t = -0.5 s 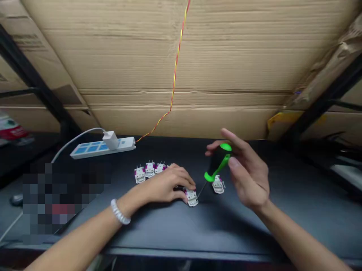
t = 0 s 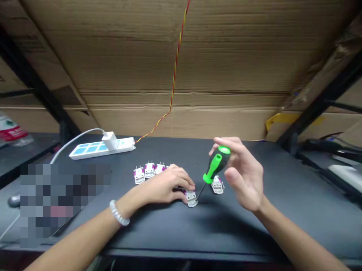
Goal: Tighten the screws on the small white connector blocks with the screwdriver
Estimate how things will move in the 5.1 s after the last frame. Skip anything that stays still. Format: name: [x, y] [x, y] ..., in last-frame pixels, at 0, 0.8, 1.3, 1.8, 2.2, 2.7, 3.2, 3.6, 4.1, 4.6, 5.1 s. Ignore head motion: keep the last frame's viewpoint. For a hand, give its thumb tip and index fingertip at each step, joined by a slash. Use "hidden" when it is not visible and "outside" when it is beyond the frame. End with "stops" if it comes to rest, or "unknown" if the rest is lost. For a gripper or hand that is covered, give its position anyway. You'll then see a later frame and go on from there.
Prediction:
green and black screwdriver: [212, 172] [216, 174] [215, 172] [215, 171] [213, 171] [215, 174] [214, 171] [224, 164] [227, 162] [238, 154] [212, 176]
left hand: [191, 205]/[196, 195] [192, 205]/[197, 196] [191, 205]/[197, 196] [191, 204]/[197, 196] [191, 204]/[197, 196] [191, 204]/[196, 196] [191, 204]/[196, 196] [190, 204]/[198, 197] [200, 218]/[209, 206] [192, 212]/[200, 202] [191, 204]/[197, 202]
right hand: [225, 168]/[216, 141] [227, 169]/[217, 146] [216, 168]/[216, 141] [229, 164]/[218, 140] [224, 164]/[220, 136] [220, 166]/[221, 141] [219, 160]/[220, 136] [228, 152]/[230, 134] [230, 148]/[235, 132] [252, 142]/[255, 125] [219, 167]/[221, 149]

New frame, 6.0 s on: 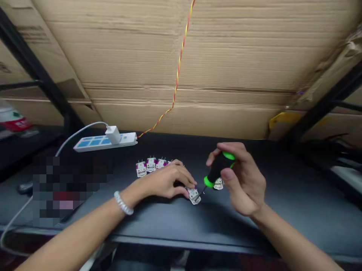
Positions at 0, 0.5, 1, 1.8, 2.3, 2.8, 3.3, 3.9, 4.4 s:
left hand: [191, 199]/[194, 196] [191, 194]/[195, 198] [190, 190]/[195, 196] [191, 189]/[198, 194] stops
right hand: [222, 170]/[218, 147] [216, 181]/[217, 157] [222, 167]/[216, 144] [217, 169]/[216, 146] [223, 166]/[218, 144] [223, 169]/[220, 141] [220, 168]/[220, 142] [220, 171]/[220, 142] [219, 167]/[221, 137]

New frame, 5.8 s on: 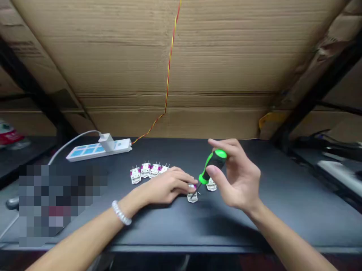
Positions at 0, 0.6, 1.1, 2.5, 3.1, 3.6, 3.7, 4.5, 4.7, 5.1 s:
green and black screwdriver: [207, 172] [204, 170] [211, 168] [229, 151] [236, 149] [237, 146] [237, 146] [237, 146] [237, 146] [233, 148]
white and purple connector block: [192, 194] [192, 194] [192, 194] [193, 195] [199, 197] [199, 191] [199, 191] [199, 183] stops
left hand: [187, 190]/[194, 198] [187, 190]/[193, 198] [187, 191]/[196, 198] [195, 199]/[202, 199] [199, 199]/[204, 205] [197, 195]/[200, 201] [196, 192]/[199, 197] [199, 186]/[205, 182] [201, 186]/[208, 180] [174, 180]/[180, 169]
right hand: [209, 168]/[210, 141] [211, 169]/[207, 141] [219, 161]/[216, 137] [231, 140]/[238, 127] [237, 135]/[243, 123] [236, 134]/[242, 122] [237, 134]/[242, 122] [239, 131]/[243, 120] [238, 132]/[242, 121] [236, 133]/[240, 122]

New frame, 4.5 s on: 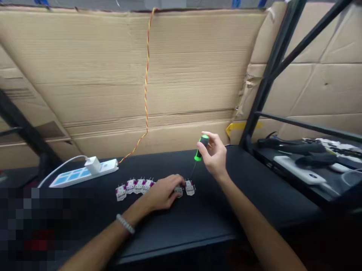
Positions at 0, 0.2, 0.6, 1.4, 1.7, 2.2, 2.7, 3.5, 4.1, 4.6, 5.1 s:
green and black screwdriver: [199, 154] [199, 154] [196, 156] [172, 174] [171, 175] [165, 179] [166, 178] [158, 181] [163, 182] [164, 178] [165, 177]
white and purple connector block: [155, 188] [155, 188] [155, 190] [161, 203] stops
left hand: [179, 193]/[184, 189] [181, 193]/[186, 187] [157, 191]/[162, 181] [161, 210]/[165, 197] [161, 210]/[167, 200] stops
right hand: [197, 143]/[201, 135] [197, 144]/[200, 135] [195, 145]/[199, 137] [176, 163]/[178, 151] [175, 165]/[176, 152] [171, 177]/[172, 158] [171, 175]/[173, 157] [165, 174]/[157, 164] [167, 177]/[163, 164] [170, 172]/[164, 157] [174, 169]/[167, 155]

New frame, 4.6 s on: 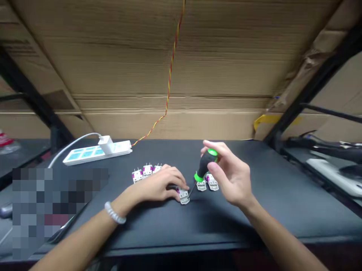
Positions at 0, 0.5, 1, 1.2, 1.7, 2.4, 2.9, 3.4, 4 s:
right hand: [209, 165]/[203, 146] [215, 163]/[207, 143] [208, 165]/[207, 147] [213, 162]/[209, 142] [211, 168]/[210, 147] [208, 172]/[210, 145] [215, 165]/[210, 140] [211, 166]/[210, 142] [214, 163]/[211, 138]

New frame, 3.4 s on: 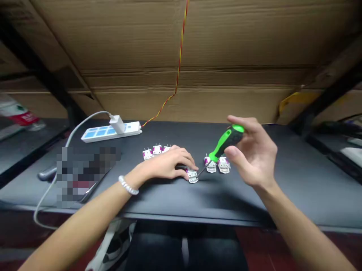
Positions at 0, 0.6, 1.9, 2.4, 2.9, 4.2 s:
right hand: [228, 146]/[229, 118] [230, 143]/[230, 114] [229, 142]/[233, 113] [228, 141]/[232, 114] [229, 141]/[232, 114] [236, 146]/[234, 118]

